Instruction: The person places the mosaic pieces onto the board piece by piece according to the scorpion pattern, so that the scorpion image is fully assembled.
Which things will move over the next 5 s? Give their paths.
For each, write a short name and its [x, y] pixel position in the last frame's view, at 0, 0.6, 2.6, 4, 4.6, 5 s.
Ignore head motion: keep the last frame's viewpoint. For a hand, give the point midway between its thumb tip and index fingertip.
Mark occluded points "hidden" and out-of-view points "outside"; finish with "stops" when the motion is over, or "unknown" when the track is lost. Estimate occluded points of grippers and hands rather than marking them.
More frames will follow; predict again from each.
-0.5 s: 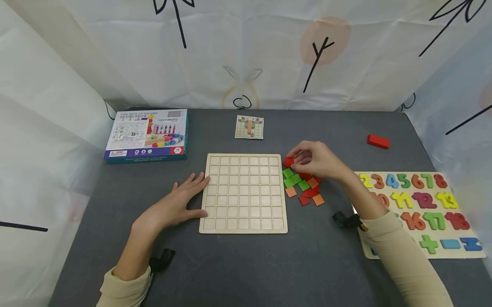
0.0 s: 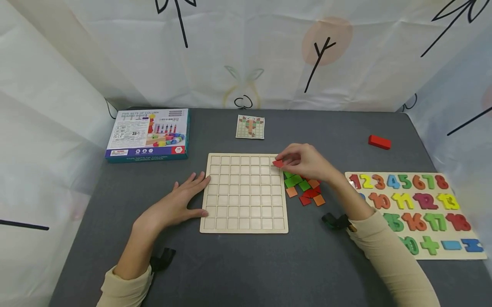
green square tile: [288, 174] hidden [288, 173] [289, 170] [268, 169] [265, 169]
right hand: [279, 166] [276, 169] [288, 172] [289, 172] [269, 173] [265, 171]

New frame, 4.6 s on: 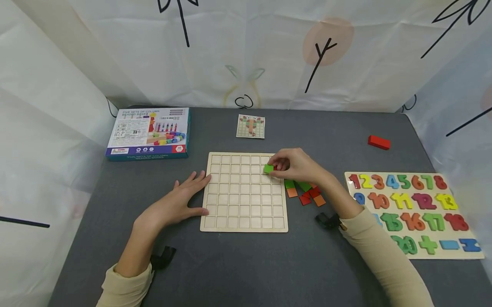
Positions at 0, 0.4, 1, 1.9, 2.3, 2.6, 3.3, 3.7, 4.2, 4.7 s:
red quarter-circle tile: hidden hidden hidden [294, 153] [295, 150] [295, 148] [281, 157] [274, 159] [268, 157] [266, 158]
right hand: [269, 172] [265, 171] [267, 169] [293, 154] [292, 153] [293, 152] [281, 160] [271, 161] [264, 159] [261, 163]

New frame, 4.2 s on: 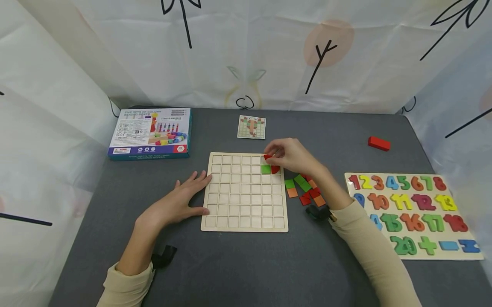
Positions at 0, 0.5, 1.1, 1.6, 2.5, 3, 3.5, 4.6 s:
round white eye tile: hidden hidden hidden hidden [298, 161] [298, 158] [295, 157] [259, 160]
right hand: [264, 160] [262, 163] [263, 161] [276, 157] [297, 162] [297, 161] [293, 160] [256, 163]

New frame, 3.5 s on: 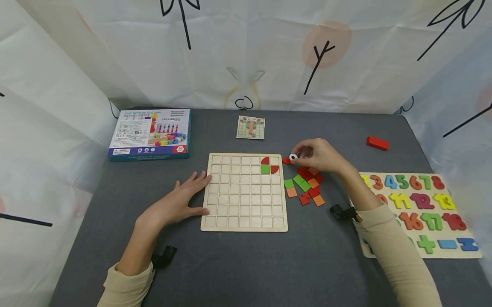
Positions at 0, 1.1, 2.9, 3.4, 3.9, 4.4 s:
round white eye tile: [294, 157] [258, 160] stops
right hand: [292, 160] [255, 163] [300, 171] [300, 174] [302, 176] [304, 171]

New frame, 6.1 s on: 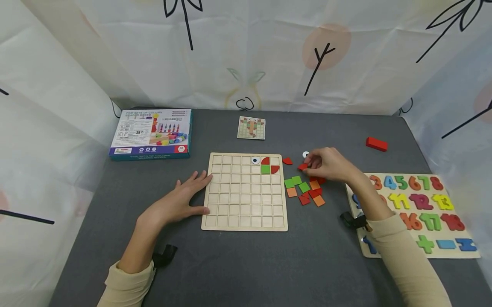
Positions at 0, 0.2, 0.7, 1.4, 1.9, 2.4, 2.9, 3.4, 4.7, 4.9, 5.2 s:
red quarter-circle tile: [303, 167] [300, 166] [288, 169] [271, 169] [258, 168] stops
right hand: [305, 170] [301, 169] [289, 170] [270, 168] [257, 168] [251, 168] [252, 169] [255, 170] [318, 171] stops

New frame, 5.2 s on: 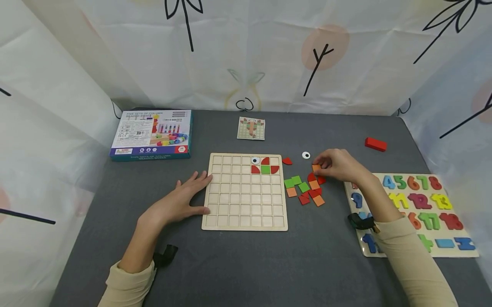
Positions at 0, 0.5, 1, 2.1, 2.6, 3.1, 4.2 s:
orange square tile: [317, 168] [317, 168] [302, 164] [247, 168] stops
right hand: [314, 170] [316, 170] [302, 166] [245, 170] [243, 171] [247, 172] [287, 164]

